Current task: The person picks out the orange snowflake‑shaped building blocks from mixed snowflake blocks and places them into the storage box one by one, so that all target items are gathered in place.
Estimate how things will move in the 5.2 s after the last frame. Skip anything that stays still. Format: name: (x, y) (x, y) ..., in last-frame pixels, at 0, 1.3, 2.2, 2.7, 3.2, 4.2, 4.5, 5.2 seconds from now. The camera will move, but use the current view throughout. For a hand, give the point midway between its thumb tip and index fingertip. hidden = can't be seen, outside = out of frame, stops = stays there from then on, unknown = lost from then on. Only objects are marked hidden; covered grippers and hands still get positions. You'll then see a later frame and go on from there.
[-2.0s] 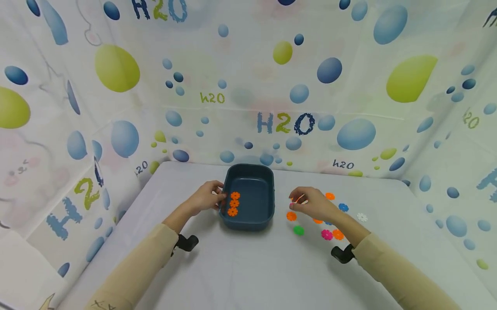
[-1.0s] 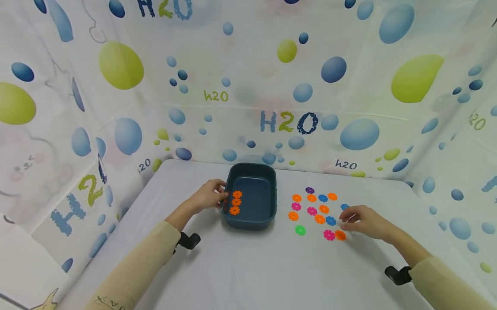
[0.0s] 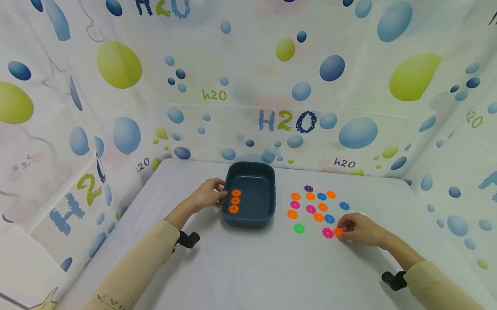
orange snowflake block: (338, 232) (325, 217) (286, 198) (261, 186) (247, 174) (236, 183) stops
right hand: (332, 234) (319, 216) (283, 198) (258, 185) (244, 173) (233, 181) stops

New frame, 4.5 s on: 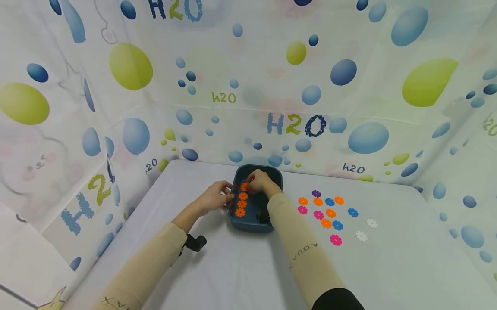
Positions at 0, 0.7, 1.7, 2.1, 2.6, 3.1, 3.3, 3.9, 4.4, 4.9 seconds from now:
right hand: (241, 185) (240, 187) (252, 178) (266, 182) (294, 195) (324, 200) (333, 200) stops

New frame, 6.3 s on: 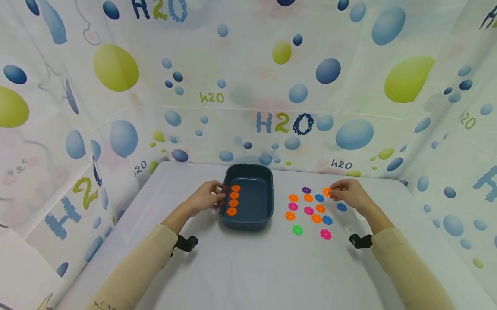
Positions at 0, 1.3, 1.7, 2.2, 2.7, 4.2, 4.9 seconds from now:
orange snowflake block: (327, 192) (290, 194) (271, 190) (247, 178) (239, 175) (236, 183) (237, 182)
right hand: (323, 189) (286, 192) (267, 188) (245, 175) (236, 173) (235, 182) (237, 169)

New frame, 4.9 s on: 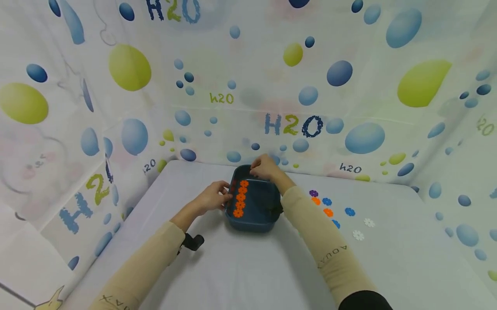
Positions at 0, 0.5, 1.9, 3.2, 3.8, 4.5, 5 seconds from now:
orange snowflake block: (328, 212) (328, 212) (328, 212) (328, 211) (329, 209) (307, 197) (288, 196)
right hand: (245, 170) (259, 174) (324, 206) (325, 211) (325, 206) (304, 195) (284, 194)

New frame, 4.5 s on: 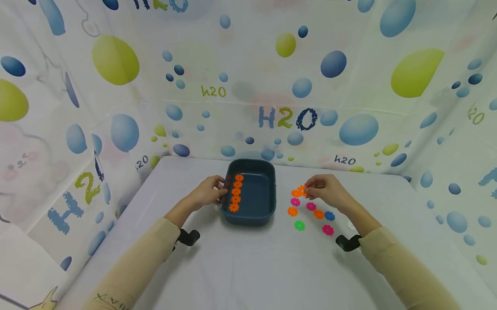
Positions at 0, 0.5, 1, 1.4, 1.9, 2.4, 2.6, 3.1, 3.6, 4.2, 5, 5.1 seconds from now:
orange snowflake block: (302, 190) (283, 190) (261, 187) (254, 180) (247, 174) (247, 170) (248, 171) (249, 176) stops
right hand: (299, 189) (279, 188) (258, 184) (250, 178) (244, 171) (243, 168) (244, 169) (247, 176) (246, 177) (242, 169) (270, 185) (276, 187)

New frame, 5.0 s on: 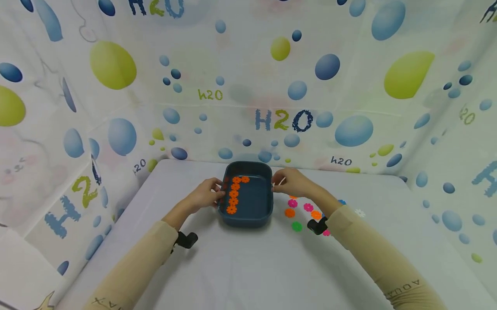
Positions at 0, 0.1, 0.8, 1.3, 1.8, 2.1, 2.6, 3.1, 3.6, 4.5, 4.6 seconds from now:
orange snowflake block: (316, 215) (316, 215) (316, 215) (316, 215) (316, 214) (316, 213) (309, 208) (288, 196) (261, 190) (245, 186) (245, 186)
right hand: (267, 187) (273, 189) (309, 208) (310, 214) (311, 213) (310, 211) (304, 205) (284, 194) (257, 187) (242, 183) (243, 184)

